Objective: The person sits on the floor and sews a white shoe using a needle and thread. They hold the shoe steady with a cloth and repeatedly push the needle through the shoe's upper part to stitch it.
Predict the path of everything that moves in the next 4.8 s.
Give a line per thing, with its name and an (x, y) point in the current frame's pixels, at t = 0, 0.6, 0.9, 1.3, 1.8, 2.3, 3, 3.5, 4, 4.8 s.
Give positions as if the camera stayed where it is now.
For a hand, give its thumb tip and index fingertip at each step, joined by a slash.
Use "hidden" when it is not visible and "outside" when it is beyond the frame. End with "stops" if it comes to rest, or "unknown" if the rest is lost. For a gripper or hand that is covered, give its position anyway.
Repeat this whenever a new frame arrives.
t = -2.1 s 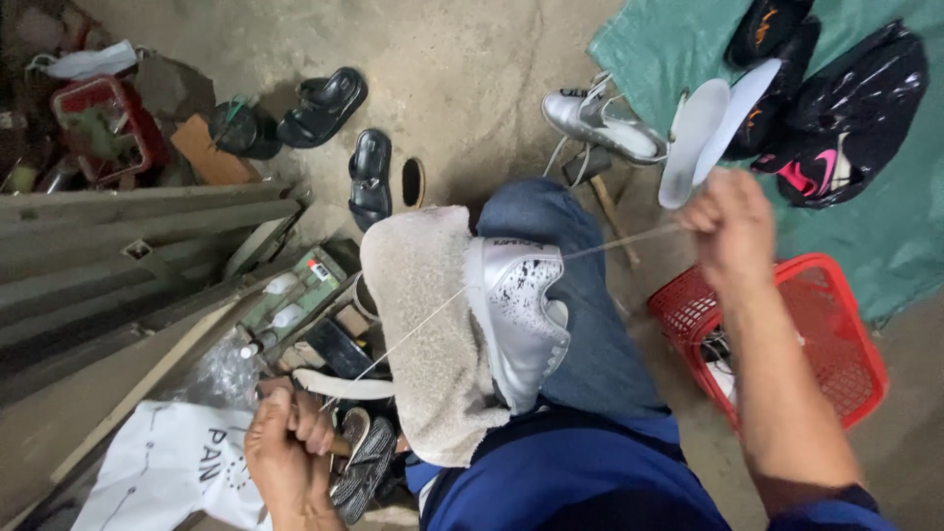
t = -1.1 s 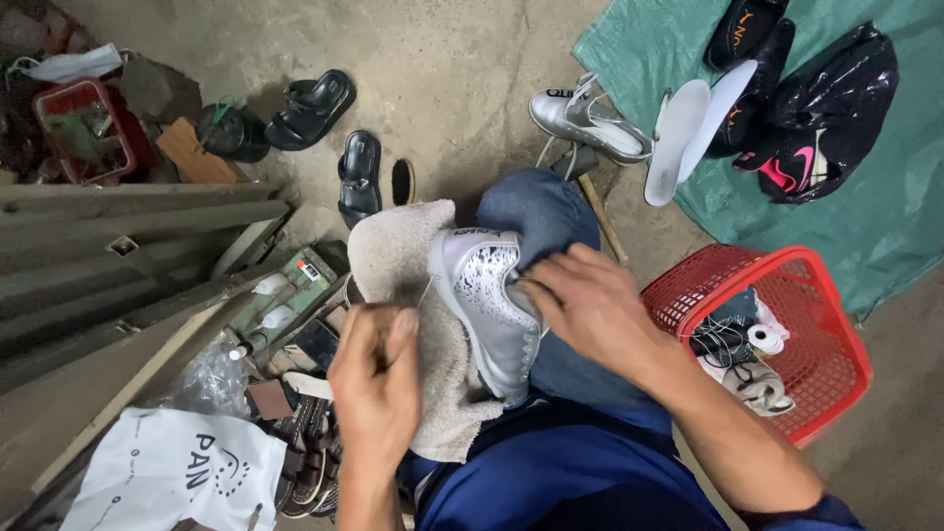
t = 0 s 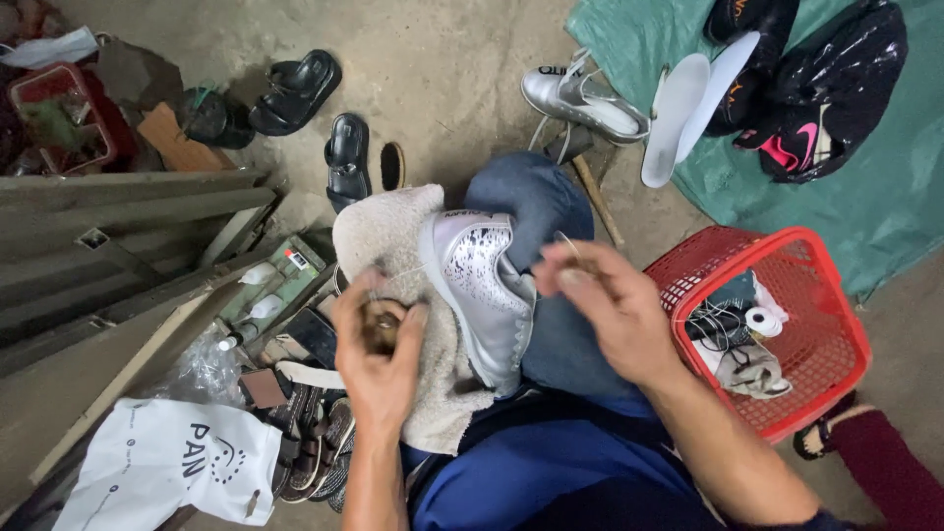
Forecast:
white speckled sneaker: (481, 298) (462, 300) (458, 290) (454, 281) (455, 284) (464, 272) (466, 263) (470, 278) (485, 298) (478, 312)
wooden-handled stitching awl: (385, 324) (390, 332) (399, 302) (399, 293) (400, 294) (414, 274) (412, 272) (385, 311) hidden hidden
white sewing thread: (406, 274) (403, 310) (388, 323) (388, 317) (388, 316) (404, 289) (413, 270) (388, 276) (477, 291) (611, 314)
left hand: (420, 306)/(387, 282) (385, 368)/(383, 334) (391, 336)/(395, 306) (390, 331)/(394, 298) (387, 337)/(395, 300) (374, 338)/(411, 278) (396, 317)/(426, 257) (268, 319)/(300, 305) (431, 314)/(423, 271) (380, 315)/(395, 272)
right hand: (557, 283)/(543, 264) (443, 293)/(444, 282) (443, 287)/(446, 275) (441, 282)/(444, 266) (441, 289)/(458, 291) (450, 286)/(492, 298) (451, 276)/(477, 287) (489, 294)/(494, 275) (536, 287)/(524, 265) (483, 288)/(465, 271)

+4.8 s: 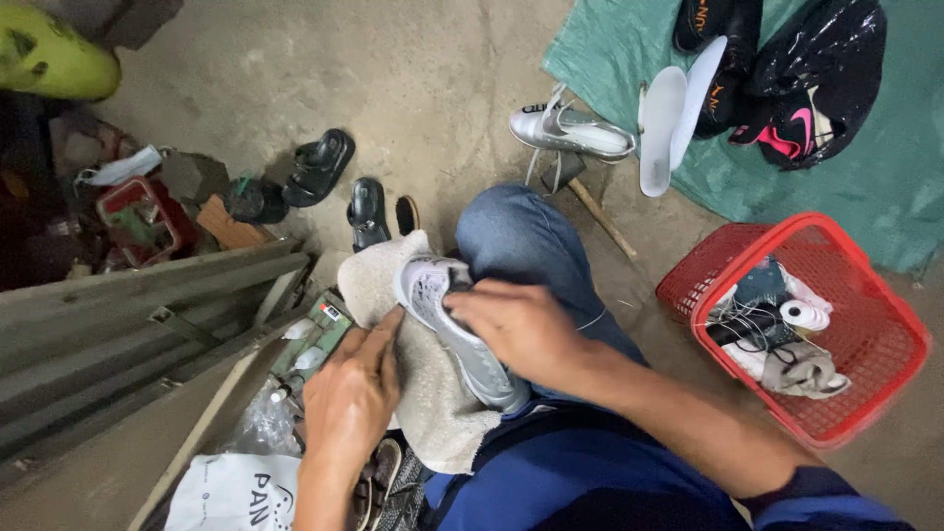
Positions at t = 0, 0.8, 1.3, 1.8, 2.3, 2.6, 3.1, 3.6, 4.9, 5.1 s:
white speckled sneaker: (460, 333) (461, 333) (468, 334) (473, 334) (481, 329) (476, 333) (474, 331) (471, 326) stops
white sewing thread: (590, 322) hidden hidden (577, 310) (515, 304) (476, 301) (407, 294) (501, 272) (392, 315) (389, 311)
left hand: (386, 348)/(397, 310) (392, 335)/(406, 305) (382, 332)/(409, 303) (377, 332)/(398, 298) (433, 299)/(401, 316) (435, 317)/(389, 340) (447, 319)/(374, 286) (410, 345)/(389, 341) (377, 354)/(365, 344) (378, 380)/(387, 386)
right hand: (467, 312)/(450, 300) (459, 291)/(451, 297) (454, 300)/(434, 302) (483, 308)/(460, 304) (475, 293)/(455, 293) (480, 287)/(458, 277) (495, 302)/(480, 287) (519, 272)/(502, 242) (487, 294)/(481, 280) (495, 291)/(501, 282)

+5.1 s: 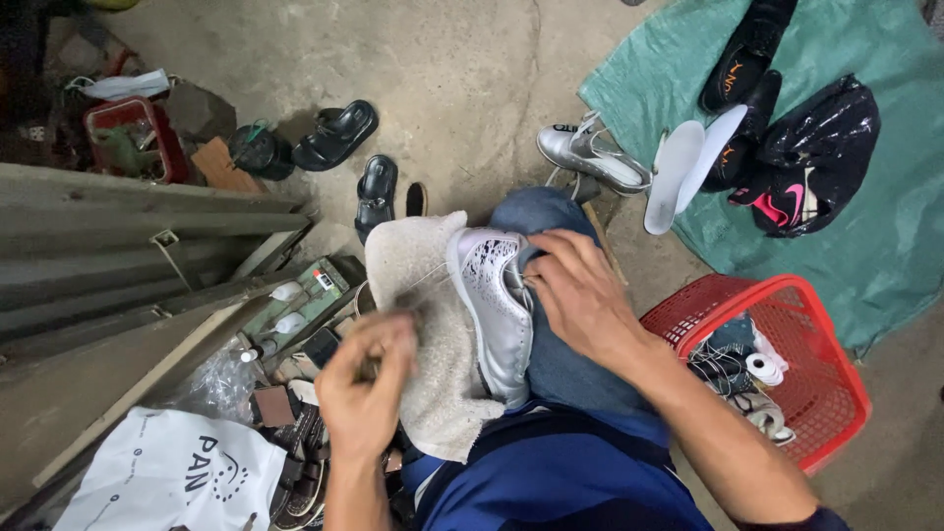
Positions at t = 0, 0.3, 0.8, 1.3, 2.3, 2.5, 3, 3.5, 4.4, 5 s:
wooden-handled stitching awl: hidden hidden hidden hidden hidden hidden hidden (395, 345) (429, 315) (434, 307)
white sewing thread: (425, 280) (435, 306) (441, 306) (427, 322) (448, 313) (433, 289) (451, 308) (401, 313) (438, 302) (432, 309)
left hand: (408, 344)/(414, 353) (424, 357)/(411, 344) (431, 337)/(430, 338) (391, 328)/(395, 354) (428, 340)/(439, 364) (447, 305)/(430, 289) (467, 292)/(460, 306) (378, 313)/(380, 315) (426, 350)/(427, 317) (420, 349)/(429, 308)
right hand: (529, 281)/(535, 274) (514, 286)/(511, 264) (520, 282)/(530, 288) (635, 198)/(646, 215) (573, 271)/(561, 286) (518, 283)/(509, 271) (533, 313)/(521, 321) (524, 295)/(514, 268) (465, 302)/(492, 309) (466, 307)/(498, 317)

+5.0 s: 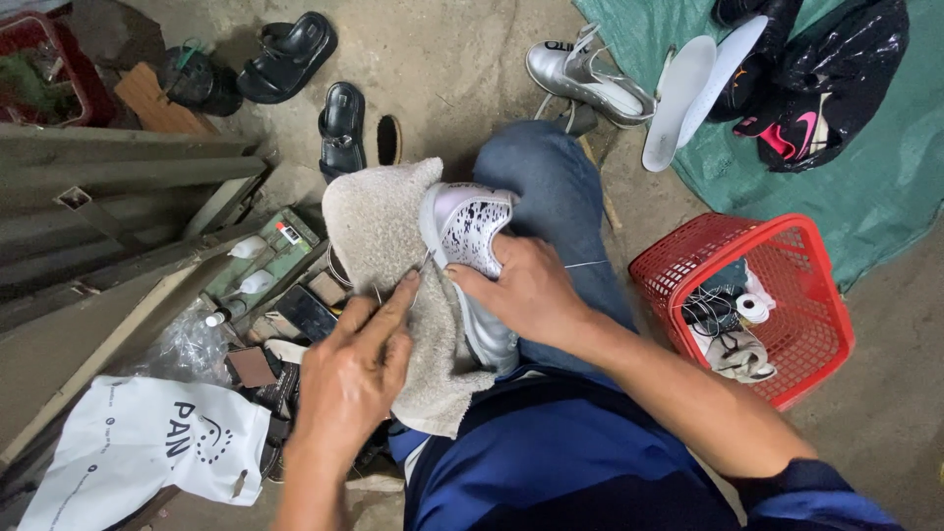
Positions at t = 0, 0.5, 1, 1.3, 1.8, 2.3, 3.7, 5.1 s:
white speckled sneaker: (472, 274) (475, 259) (475, 259) (480, 269) (478, 268) (472, 274) (474, 279) (489, 283)
wooden-handled stitching awl: (416, 276) (431, 247) hidden hidden hidden hidden hidden (310, 312)
white sewing thread: (413, 274) (584, 264) (584, 264) (584, 264) (584, 264) (592, 222) hidden (378, 263)
left hand: (402, 325)/(410, 276) (393, 307)/(426, 247) (389, 294)/(432, 246) (409, 291)/(437, 260) (420, 282)/(445, 252) (390, 281)/(398, 248) (419, 262)/(420, 251) (384, 311)/(320, 322)
right hand: (453, 271)/(489, 280) (455, 262)/(508, 280) (458, 247)/(507, 276) (466, 250)/(505, 278) (464, 252)/(506, 275) (668, 190)/(676, 189) (478, 240)/(476, 247) (496, 235)/(485, 234)

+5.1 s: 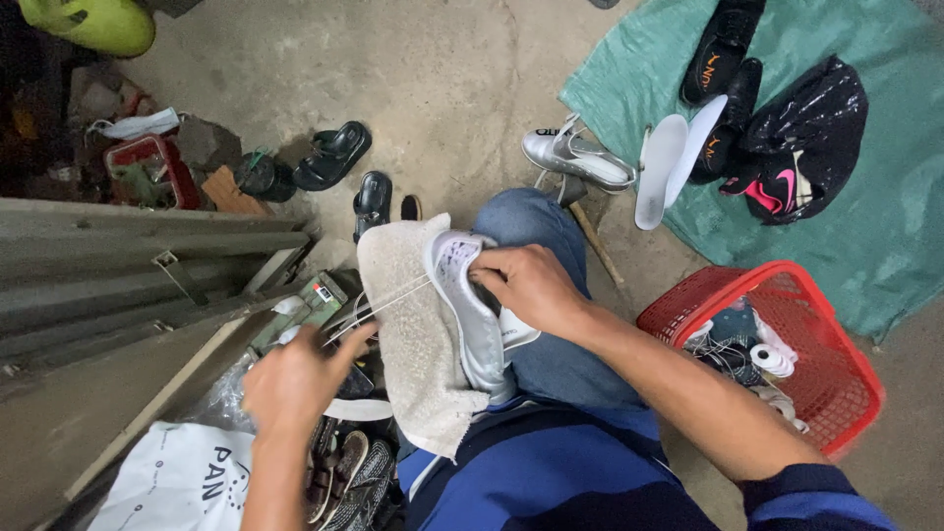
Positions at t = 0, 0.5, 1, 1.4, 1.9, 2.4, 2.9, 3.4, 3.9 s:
wooden-handled stitching awl: (327, 336) hidden hidden hidden hidden (404, 349) (404, 369) (404, 390) hidden
white sewing thread: (386, 301) (550, 258) (486, 278) (434, 294) (403, 299) (413, 290) (427, 296) (421, 323) (417, 337)
left hand: (385, 335)/(336, 348) (451, 312)/(383, 242) (417, 324)/(407, 327) (429, 298)/(434, 291) (380, 306)/(375, 282) (410, 307)/(408, 297) (425, 310)/(428, 325) (423, 356)/(410, 391) (421, 343)/(393, 330)
right hand: (479, 274)/(471, 274) (612, 265)/(599, 252) (439, 300)/(421, 250) (446, 302)/(429, 252) (440, 299)/(426, 248) (440, 302)/(425, 249) (441, 299)/(424, 250) (437, 296)/(422, 248) (499, 270)/(492, 264)

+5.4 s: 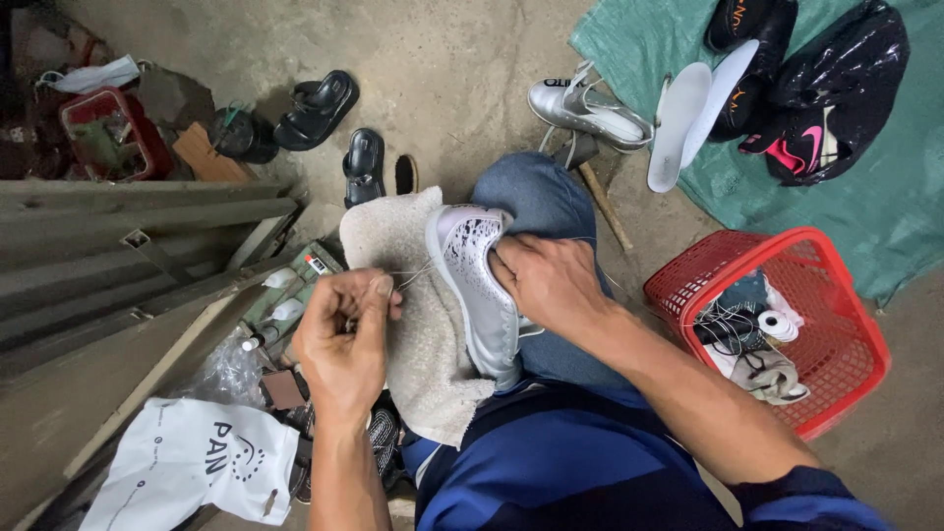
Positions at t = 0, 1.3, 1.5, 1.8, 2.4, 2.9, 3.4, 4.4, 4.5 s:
white speckled sneaker: (478, 295) (476, 298) (478, 292) (477, 291) (481, 288) (484, 291) (500, 291) (527, 298) (499, 319)
wooden-handled stitching awl: (351, 322) (384, 326) (388, 326) (374, 429) hidden hidden hidden (451, 392) (432, 406)
white sewing thread: (413, 274) (422, 272) (424, 280) (413, 271) (422, 282) (455, 299) (466, 308) (457, 278) (457, 278)
left hand: (382, 279)/(383, 278) (423, 287)/(422, 275) (415, 305)/(417, 298) (372, 395)/(385, 411) (407, 311)/(399, 321) (454, 296)/(453, 297) (459, 285)/(459, 293) (463, 397)/(455, 355) (451, 399)/(449, 370)
right hand: (490, 257)/(514, 273) (489, 259)/(515, 274) (492, 257)/(510, 263) (494, 259)/(506, 260) (655, 228)/(675, 265) (533, 286)/(505, 276) (554, 327)/(530, 322) (517, 289)/(514, 225) (488, 312)/(488, 276)

